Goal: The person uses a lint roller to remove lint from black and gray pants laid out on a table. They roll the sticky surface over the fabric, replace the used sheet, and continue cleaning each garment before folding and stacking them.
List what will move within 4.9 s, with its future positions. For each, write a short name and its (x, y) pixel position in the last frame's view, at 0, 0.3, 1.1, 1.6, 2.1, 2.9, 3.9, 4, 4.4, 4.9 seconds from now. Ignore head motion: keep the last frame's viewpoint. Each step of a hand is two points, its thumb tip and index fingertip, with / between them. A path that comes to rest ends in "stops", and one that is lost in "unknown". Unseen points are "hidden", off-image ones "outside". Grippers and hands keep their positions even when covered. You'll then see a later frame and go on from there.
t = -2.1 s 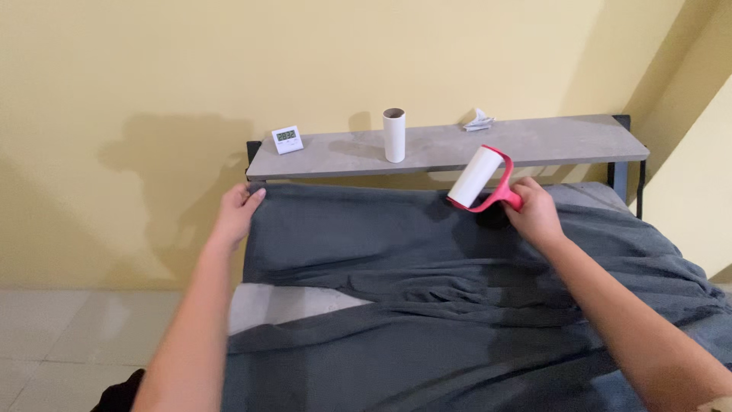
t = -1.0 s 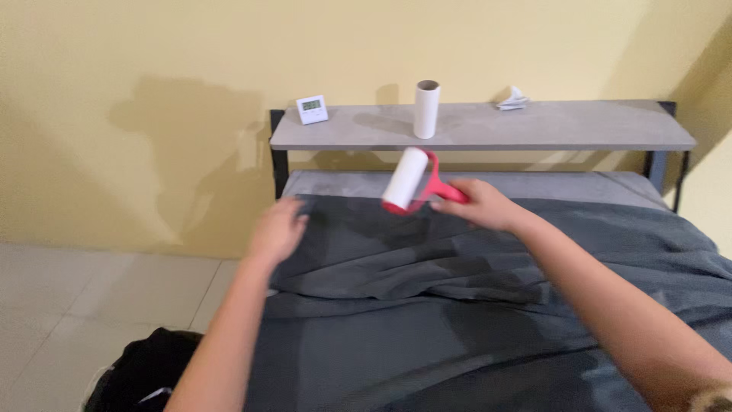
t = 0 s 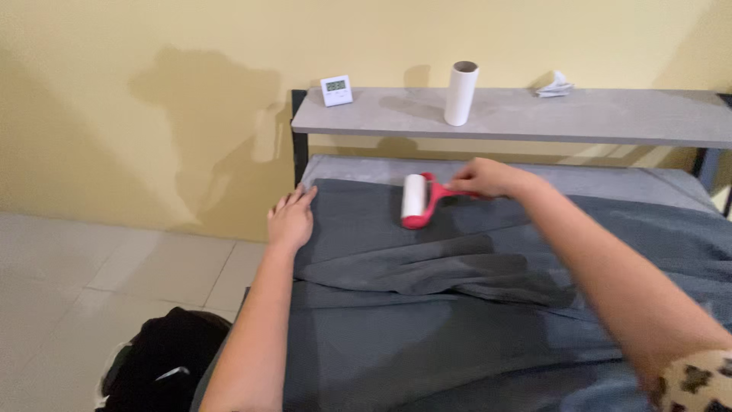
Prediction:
red-handled lint roller: (422, 199) (523, 211) (326, 233) (449, 227) (597, 192) (584, 221) (536, 233) (513, 252) (605, 259) outside
left hand: (307, 208)/(314, 189) (304, 209)/(312, 189) (304, 213)/(293, 216) (303, 211)/(291, 213) (339, 202)/(332, 189) (395, 200)/(377, 175) (420, 242)/(405, 205) (417, 239)/(402, 203) (415, 237)/(400, 202) (408, 235)/(399, 210)
right hand: (450, 189)/(455, 189) (548, 196)/(554, 198) (346, 220)/(356, 225) (477, 217)/(482, 219) (650, 181)/(642, 195) (620, 211)/(624, 215) (575, 218)/(580, 220) (546, 236)/(552, 236) (646, 253)/(657, 260) outside

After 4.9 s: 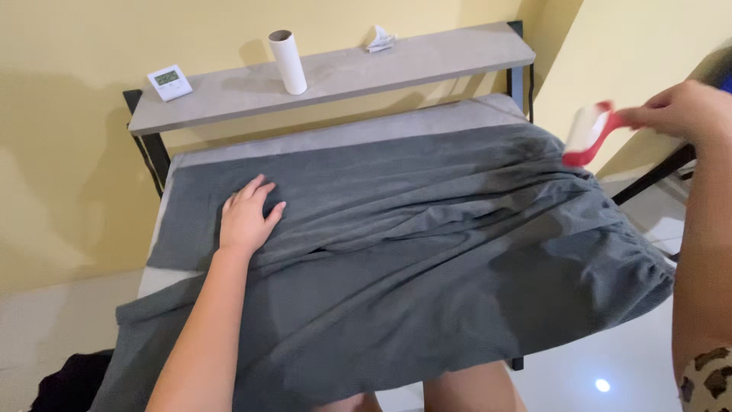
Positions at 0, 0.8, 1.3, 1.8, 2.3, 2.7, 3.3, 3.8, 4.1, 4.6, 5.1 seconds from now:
red-handled lint roller: (594, 132) (434, 143) (406, 131) (432, 201) (583, 160) (484, 173) (468, 170) (420, 202) (381, 235) (529, 215) (460, 197)
dark gray pants: (389, 252) (405, 252) (393, 249) (393, 249) (393, 249) (396, 255) (404, 262) (388, 255) stops
left hand: (283, 207)/(272, 187) (192, 193)/(188, 195) (301, 221)/(271, 189) (295, 223)/(266, 192) (284, 236)/(262, 197) (263, 185)/(250, 175) (245, 252)/(232, 252) (304, 261)/(289, 231) (309, 297)/(280, 234) (298, 300)/(270, 237) (294, 289)/(282, 248)
right hand: (613, 121)/(645, 127) (442, 169)/(461, 167) (431, 138)/(436, 150) (443, 189)/(464, 189) (606, 148)/(628, 161) (519, 186)/(505, 192) (489, 191)/(479, 192) (444, 194)/(451, 205) (392, 226)/(417, 229) (541, 202)/(567, 201) (491, 186)/(503, 193)

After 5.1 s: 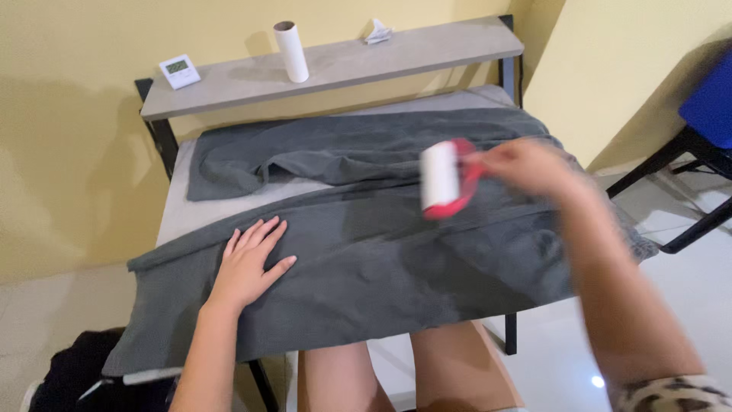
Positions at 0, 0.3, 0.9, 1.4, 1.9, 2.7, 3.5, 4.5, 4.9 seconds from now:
red-handled lint roller: (450, 176) (348, 246) (537, 217) (402, 257) (451, 266) (454, 241) (216, 295) (364, 236) (377, 216)
dark gray pants: (383, 217) (383, 217) (383, 217) (383, 217) (383, 217) (383, 217) (339, 222) (367, 213) (363, 211)
left hand: (294, 261)/(283, 224) (293, 261)/(281, 221) (291, 265)/(277, 224) (329, 281)/(314, 245) (325, 284)/(308, 247) (225, 284)/(199, 273) (124, 304)/(133, 306) (148, 313)/(152, 313) (165, 258)/(165, 256)
right hand: (478, 164)/(490, 172) (370, 233)/(381, 233) (558, 199)/(569, 189) (434, 244)/(441, 240) (476, 253)/(489, 256) (495, 230)/(490, 234) (243, 295)/(238, 277) (395, 220)/(386, 215) (403, 211)/(396, 200)

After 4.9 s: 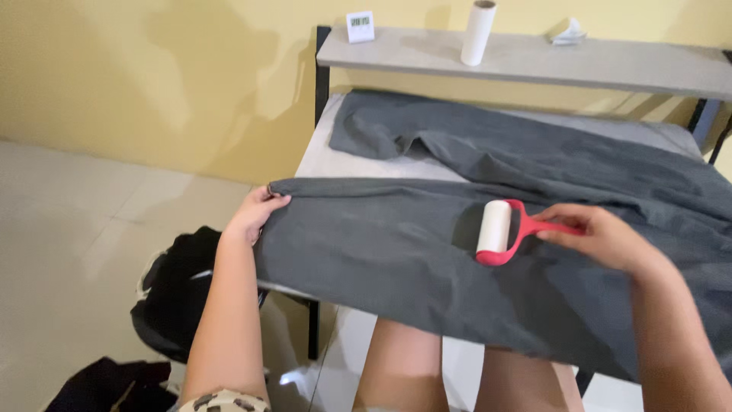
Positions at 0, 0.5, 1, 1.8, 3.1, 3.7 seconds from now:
red-handled lint roller: (507, 231) (380, 196) (290, 181) (541, 140) (336, 132) (523, 165)
dark gray pants: (503, 223) (482, 217) (466, 213) (500, 230) (462, 201) (485, 222)
left hand: (288, 197)/(286, 195) (266, 194)/(277, 171) (255, 194)/(269, 171) (279, 165)/(280, 162) (305, 140)/(294, 137) (301, 144)/(293, 140)
right hand: (542, 238)/(533, 223) (404, 202)/(404, 186) (311, 184)/(312, 170) (588, 136)/(578, 127) (352, 134)/(356, 125) (555, 167)/(551, 159)

